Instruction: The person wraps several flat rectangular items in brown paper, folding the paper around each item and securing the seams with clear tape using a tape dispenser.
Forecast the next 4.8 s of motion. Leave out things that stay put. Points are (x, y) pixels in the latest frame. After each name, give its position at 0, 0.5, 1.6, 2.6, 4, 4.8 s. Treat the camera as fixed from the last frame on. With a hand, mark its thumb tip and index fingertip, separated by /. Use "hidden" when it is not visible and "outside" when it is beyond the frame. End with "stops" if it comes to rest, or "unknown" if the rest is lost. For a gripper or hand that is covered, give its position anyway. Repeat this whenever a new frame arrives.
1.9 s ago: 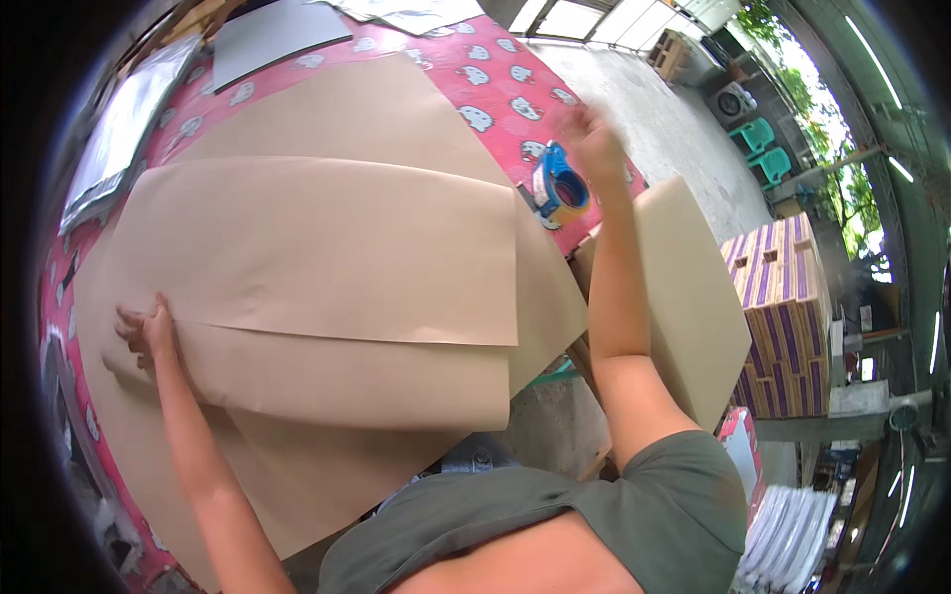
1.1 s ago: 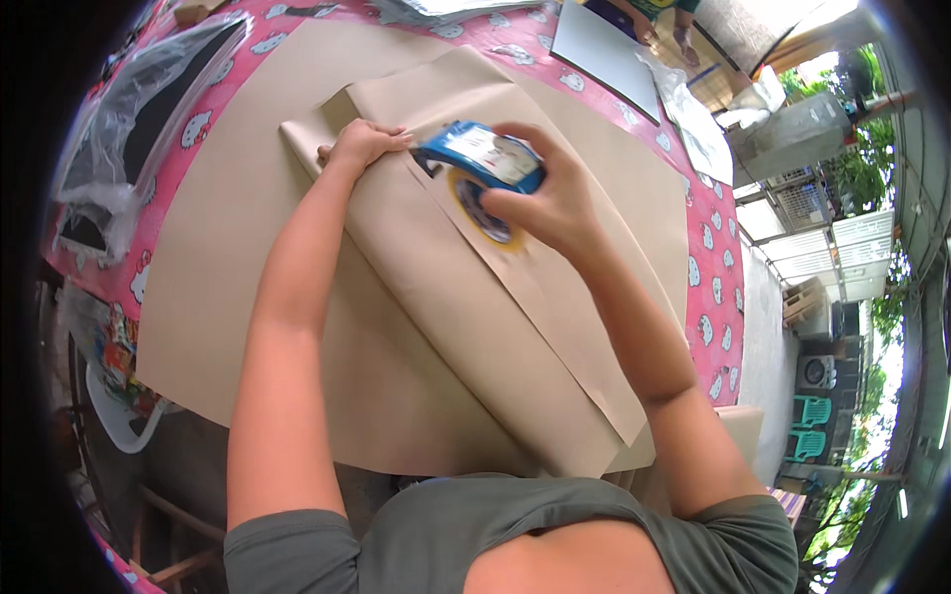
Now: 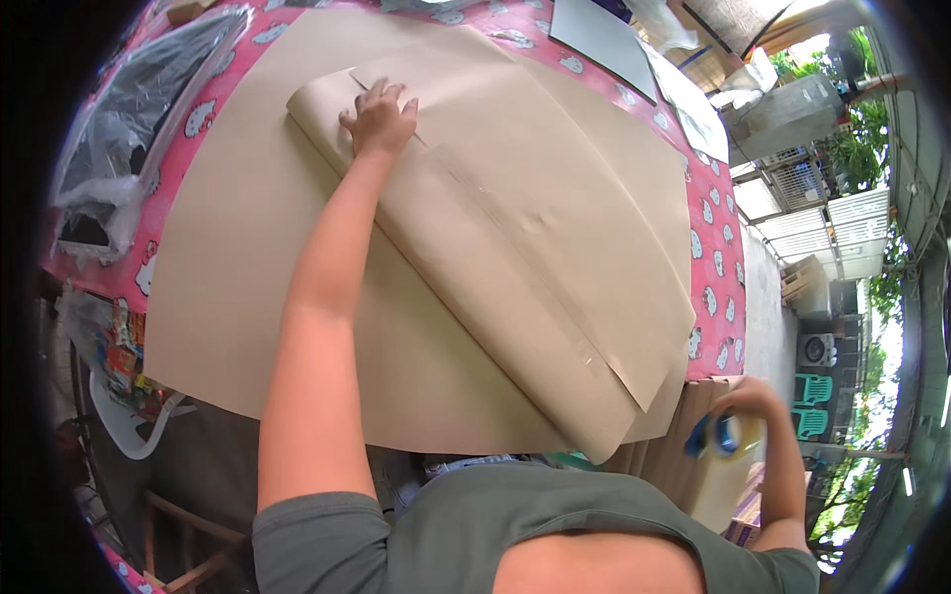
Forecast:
brown paper-wrapped package: (498, 230) (531, 251) (544, 242) (559, 255) (529, 263) (530, 245)
blue tape dispenser: (722, 434) (707, 261) (711, 281) stops
left hand: (414, 101)/(401, 82) (522, 359)/(517, 326) (377, 281)/(364, 299) (431, 288)/(442, 239) (395, 326)/(398, 251) (334, 332)/(353, 353)
right hand: (719, 410)/(727, 406) (686, 276)/(702, 257) (617, 325)/(614, 328) (593, 437)/(622, 386) (616, 387)/(628, 380) (625, 366)/(604, 373)

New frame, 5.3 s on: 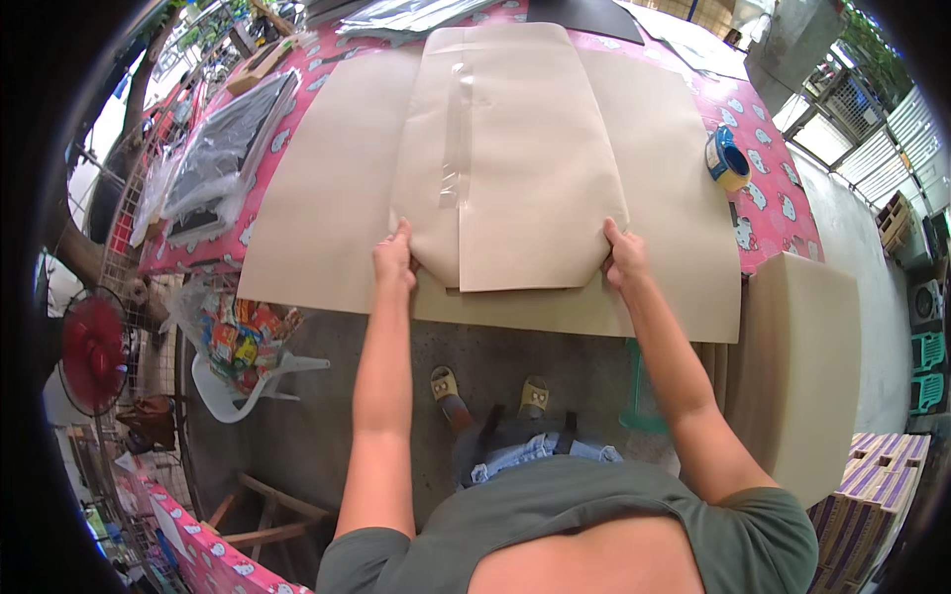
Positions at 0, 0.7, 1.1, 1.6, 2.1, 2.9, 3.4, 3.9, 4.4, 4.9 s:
brown paper-wrapped package: (508, 156) (503, 139) (496, 133) (508, 145) (492, 153) (476, 126) (503, 132) (521, 144) (520, 155) (498, 157)
blue tape dispenser: (725, 159) (725, 159) (725, 159) (725, 159) (725, 159) (725, 159) (725, 159) (725, 154) (445, 160) (627, 181)
left hand: (408, 222)/(414, 232) (454, 206)/(447, 180) (443, 241)/(430, 178) (495, 238)/(493, 173) (489, 231)/(478, 168) (451, 211)/(435, 214) (441, 208)/(385, 208) (429, 213)/(366, 218) (440, 206)/(376, 223) (422, 212)/(362, 221)
right hand: (607, 219)/(599, 226) (573, 232)/(573, 185) (487, 234)/(490, 172) (596, 233)/(600, 181) (608, 274)/(620, 229) (562, 202)/(580, 184) (463, 181)/(478, 153) (712, 174)/(735, 141) (456, 157)/(431, 138) (654, 182)/(617, 158)

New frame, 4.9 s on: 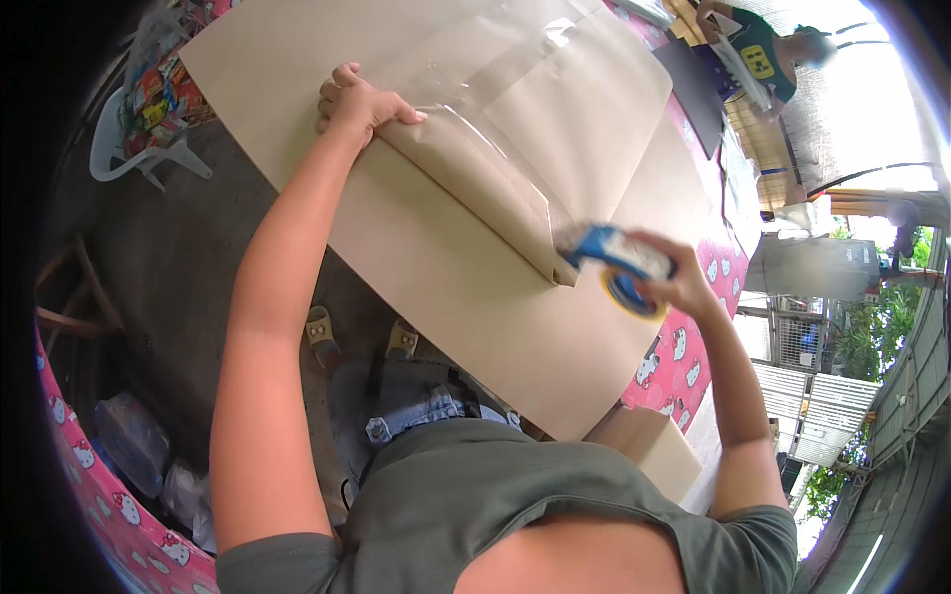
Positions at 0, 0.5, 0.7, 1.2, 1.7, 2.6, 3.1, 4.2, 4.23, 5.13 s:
brown paper-wrapped package: (528, 126) (543, 108) (546, 101) (537, 118) (487, 96) (490, 114) (479, 102) (480, 95) (481, 89) (487, 82)
blue tape dispenser: (621, 264) (670, 326) (674, 337) (660, 348) stops
left hand: (410, 107)/(350, 65) (501, 125)/(490, 80) (486, 122)/(484, 82) (572, 319)/(580, 307) (365, 103)/(360, 79) (529, 115)/(549, 118) (446, 64)/(465, 44) (405, 288)/(433, 229) (407, 293)/(438, 234) (361, 105)/(393, 62)
right hand: (641, 287)/(629, 235) (657, 299)/(661, 294) (654, 339)/(686, 332) (505, 43)/(523, 17) (610, 50)/(617, 62) (538, 319)/(587, 314) (495, 257)/(512, 258) (541, 269)/(572, 251) (542, 261)/(567, 238) (490, 299)/(502, 289)

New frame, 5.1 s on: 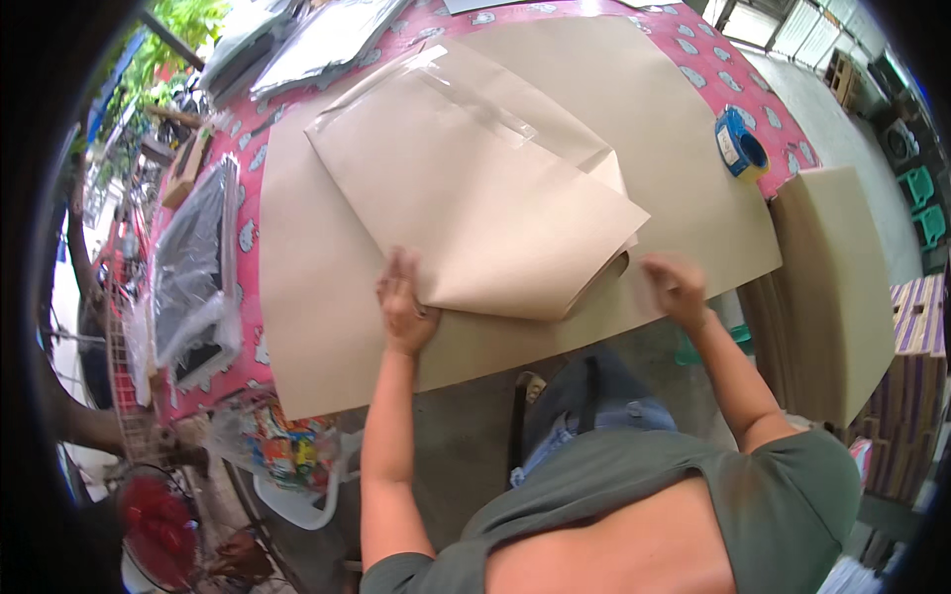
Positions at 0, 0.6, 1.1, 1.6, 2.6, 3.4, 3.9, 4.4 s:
brown paper-wrapped package: (464, 186) (483, 186) (488, 180) (474, 179) (467, 175) (480, 167) (465, 162) (435, 166)
left hand: (437, 291)/(413, 255) (513, 319)/(484, 307) (482, 302)/(493, 306) (438, 209)/(414, 191) (503, 246)/(468, 190) (510, 242)/(478, 187) (517, 233)/(468, 179) (470, 249)/(460, 255)
right hand: (642, 268)/(641, 256) (615, 298)/(607, 284) (603, 211)/(601, 222) (496, 171)/(479, 138) (520, 242)/(477, 200) (600, 176)/(587, 135) (593, 201)/(584, 170) (561, 170)/(555, 152)

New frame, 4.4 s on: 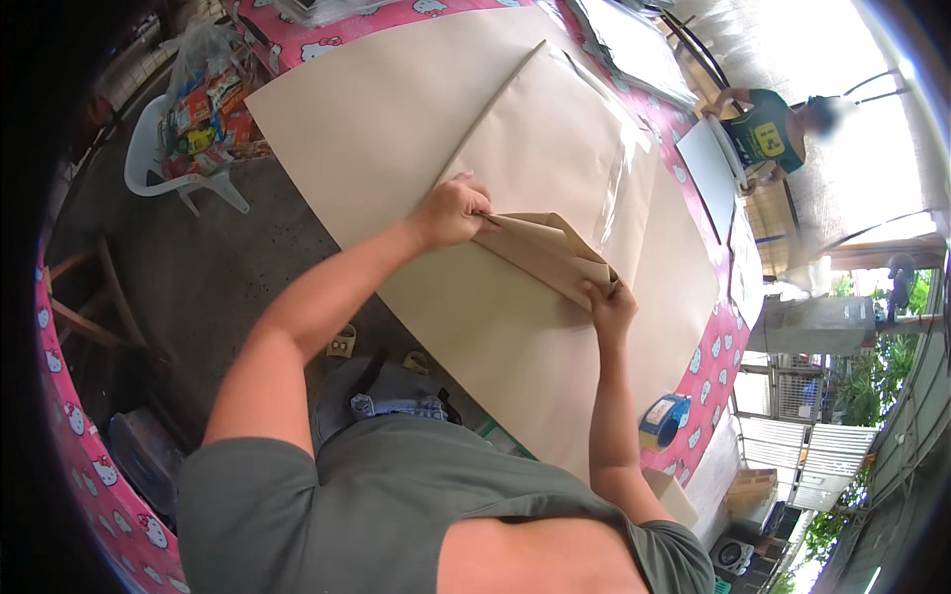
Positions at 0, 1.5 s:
left hand: (492, 228)/(482, 221) (452, 151)/(435, 85)
right hand: (586, 281)/(598, 270) (646, 412)/(686, 420)

